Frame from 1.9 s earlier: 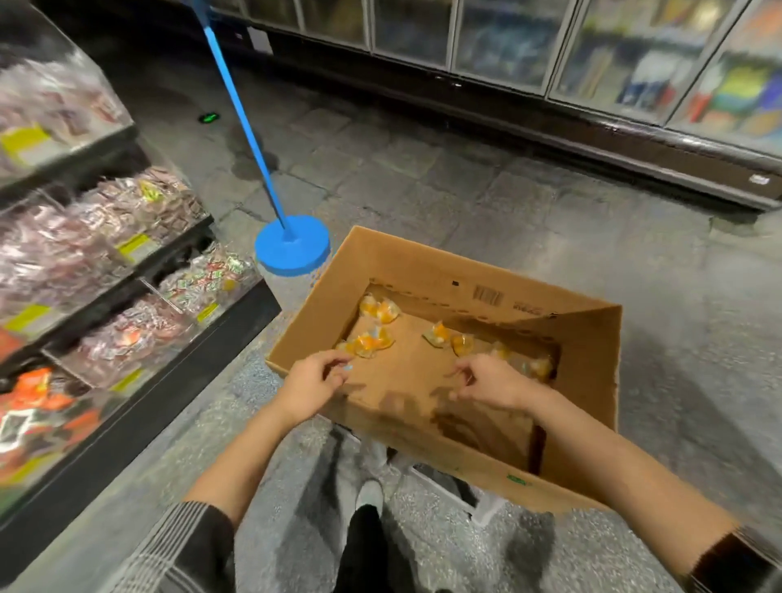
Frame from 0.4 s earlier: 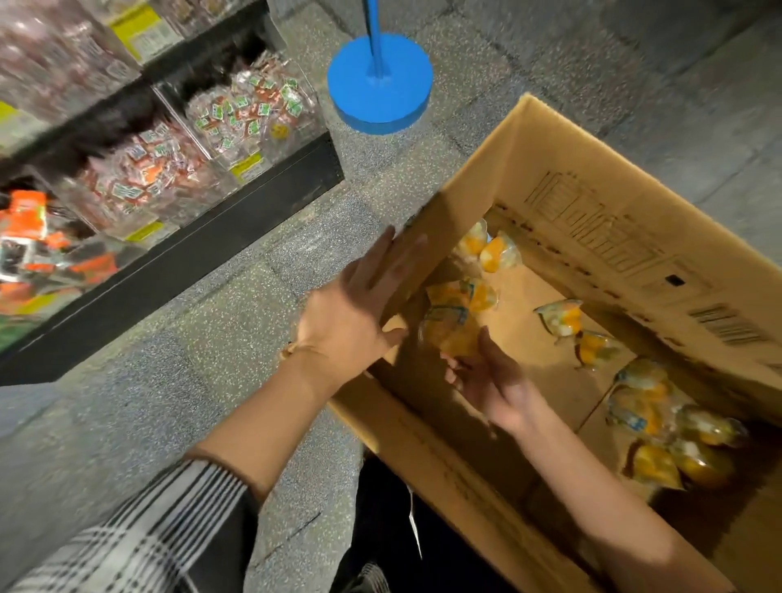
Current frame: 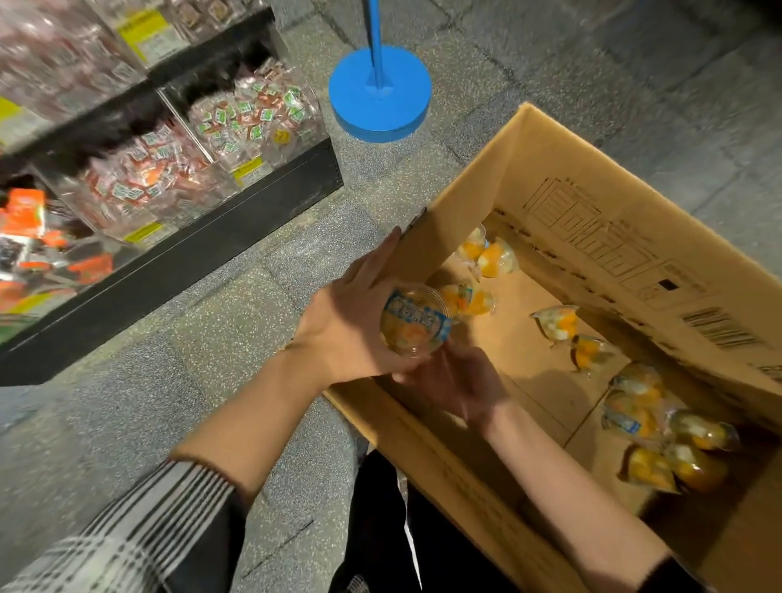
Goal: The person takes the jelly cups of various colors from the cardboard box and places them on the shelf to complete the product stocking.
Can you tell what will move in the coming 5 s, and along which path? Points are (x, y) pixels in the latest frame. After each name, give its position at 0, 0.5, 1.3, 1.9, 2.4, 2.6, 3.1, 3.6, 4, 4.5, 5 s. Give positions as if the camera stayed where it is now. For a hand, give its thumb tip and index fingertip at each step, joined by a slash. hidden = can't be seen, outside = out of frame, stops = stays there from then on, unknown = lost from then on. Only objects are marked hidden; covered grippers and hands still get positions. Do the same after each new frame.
yellow fruit jelly cup with blue label: (453, 298) (441, 301) (486, 351) hidden hidden hidden hidden hidden hidden hidden hidden
left hand: (433, 353)/(417, 291) (408, 349)/(387, 306) (427, 359)/(406, 279) unknown
right hand: (424, 336)/(392, 320) (437, 313)/(443, 284) (473, 377)/(508, 325) unknown

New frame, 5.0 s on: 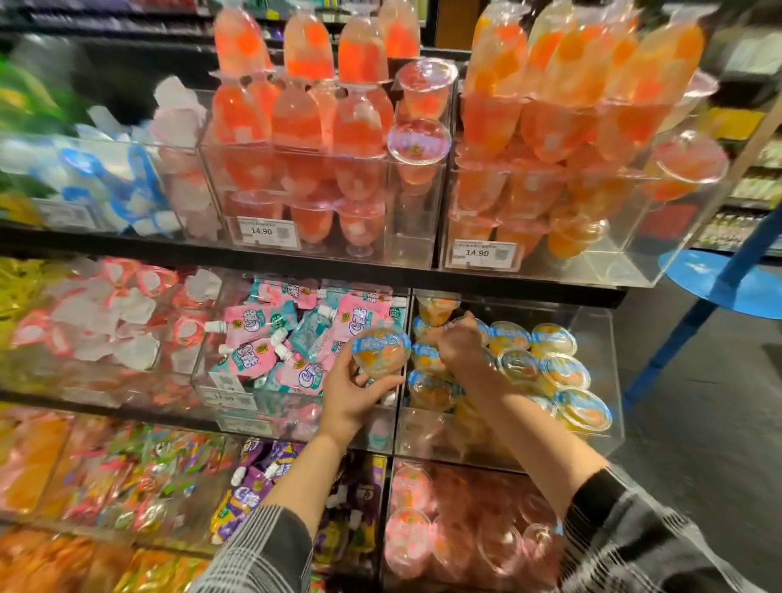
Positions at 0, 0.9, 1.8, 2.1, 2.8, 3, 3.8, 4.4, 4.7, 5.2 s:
yellow fruit jelly cup with blue label: (380, 352) (460, 333) (477, 312) stops
left hand: (397, 382)/(374, 344) (408, 389)/(382, 345) (406, 388)/(385, 349) (405, 389)/(385, 350) (366, 440)/(369, 410) (249, 547)/(256, 513) unknown
right hand: (421, 333)/(451, 317) (441, 347)/(461, 328) (460, 315)/(474, 312) (461, 314)/(474, 312) (430, 384)/(431, 383) (308, 439)/(303, 435) unknown

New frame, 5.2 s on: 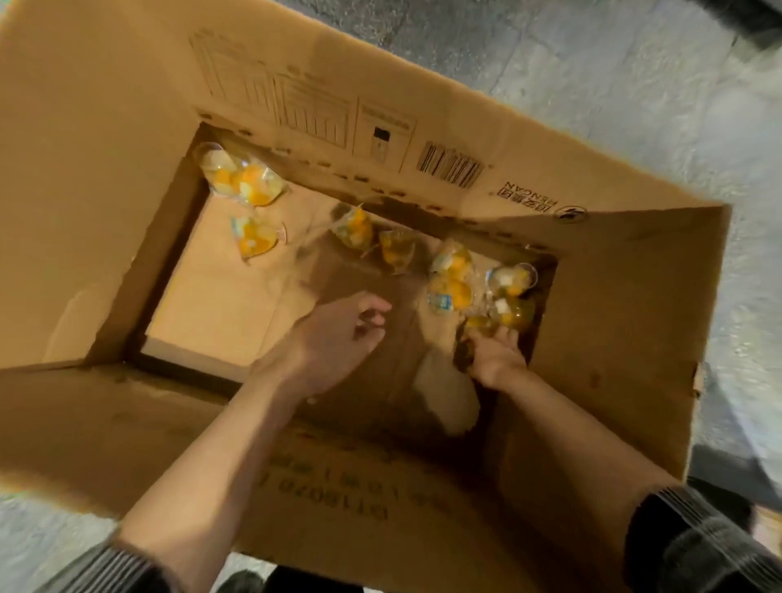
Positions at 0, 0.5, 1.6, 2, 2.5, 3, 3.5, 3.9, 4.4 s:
yellow fruit jelly cup with blue label: (478, 333) (421, 346) (371, 305) (443, 271) hidden hidden hidden hidden hidden
yellow fruit jelly cup with blue label: (448, 292) (448, 292) (442, 313) (571, 319) hidden hidden hidden hidden hidden
left hand: (380, 329)/(391, 306) (395, 378)/(392, 302) (387, 331)/(364, 277) (451, 309)/(449, 257) unknown
right hand: (472, 360)/(463, 329) (427, 343)/(412, 311) (425, 335)/(449, 302) (602, 326)/(548, 289) unknown

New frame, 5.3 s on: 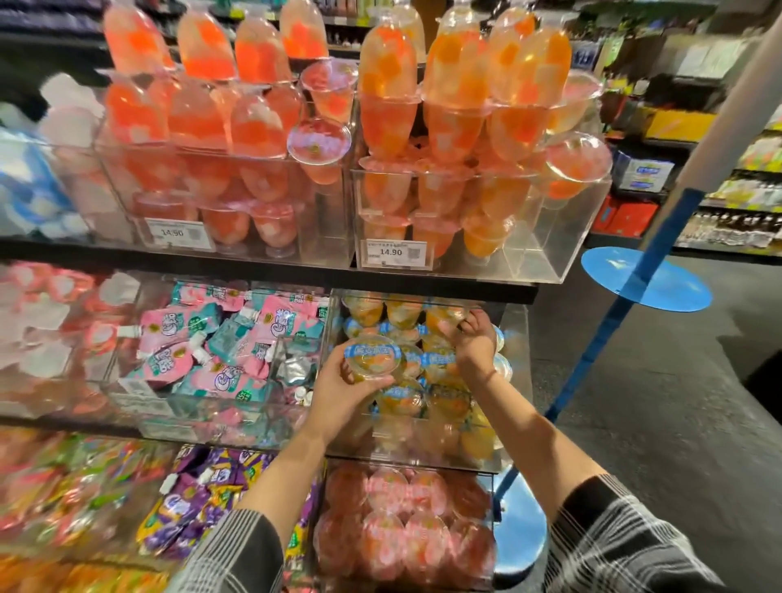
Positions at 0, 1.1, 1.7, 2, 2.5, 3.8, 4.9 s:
yellow fruit jelly cup with blue label: (371, 359) (407, 350) (488, 323) stops
left hand: (388, 385)/(368, 349) (382, 404)/(377, 350) (366, 385)/(354, 341) (381, 400)/(381, 356) (382, 411)/(391, 366) unknown
right hand: (457, 326)/(458, 317) (382, 361)/(410, 347) (467, 325)/(494, 324) (465, 320)/(490, 316) (441, 365)/(451, 356) unknown

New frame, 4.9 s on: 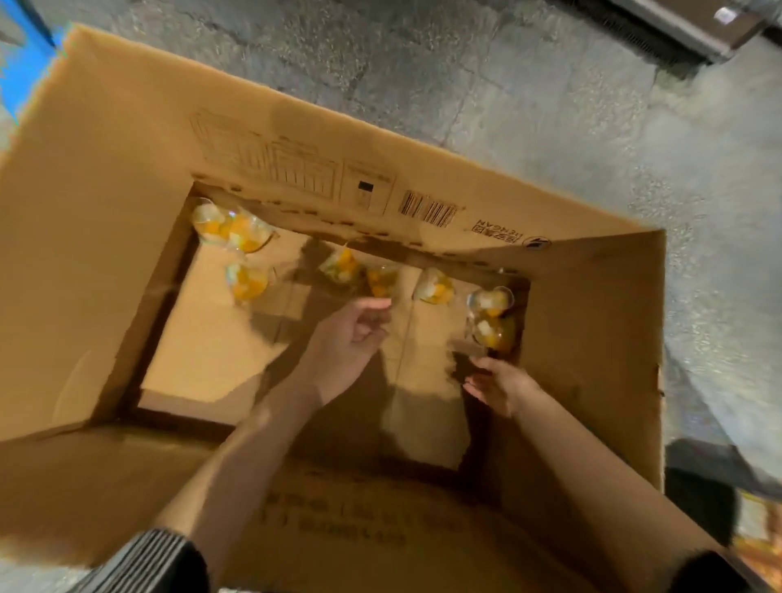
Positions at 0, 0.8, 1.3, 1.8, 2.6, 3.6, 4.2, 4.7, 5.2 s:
yellow fruit jelly cup with blue label: (494, 333) (420, 342) (379, 342) (382, 334) outside hidden hidden hidden hidden
yellow fruit jelly cup with blue label: (491, 301) (491, 301) (478, 298) (448, 336) hidden hidden hidden hidden hidden
left hand: (383, 330)/(394, 301) (407, 363)/(391, 318) (390, 375)/(377, 327) (401, 367)/(373, 317) outside unknown
right hand: (466, 365)/(466, 363) (406, 365)/(424, 345) (472, 327)/(483, 290) (438, 353)/(458, 336) unknown

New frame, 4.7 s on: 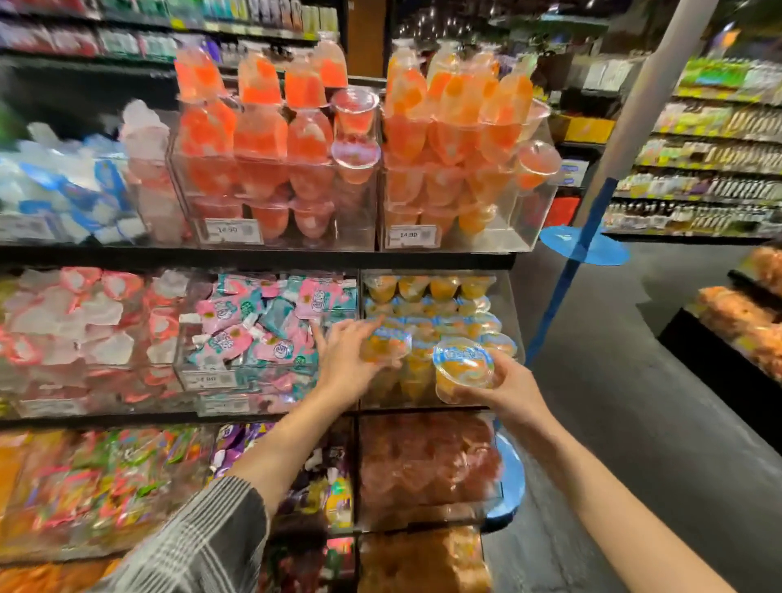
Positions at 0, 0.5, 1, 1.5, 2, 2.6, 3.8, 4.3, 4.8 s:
yellow fruit jelly cup with blue label: (386, 345) (397, 299) (387, 297) (384, 295) (390, 298) (390, 298) hidden hidden hidden
yellow fruit jelly cup with blue label: (463, 368) (439, 299) (421, 294) (418, 296) (425, 300) (425, 300) hidden hidden hidden
left hand: (400, 359)/(382, 315) (412, 303)/(389, 282) (394, 310)/(376, 279) (389, 308)/(373, 274) (375, 329)/(344, 289) outside unknown
right hand: (452, 396)/(461, 358) (431, 325)/(438, 301) (412, 317)/(424, 295) (409, 316)/(421, 301) (421, 326)/(421, 324) (188, 552)/(171, 552) unknown

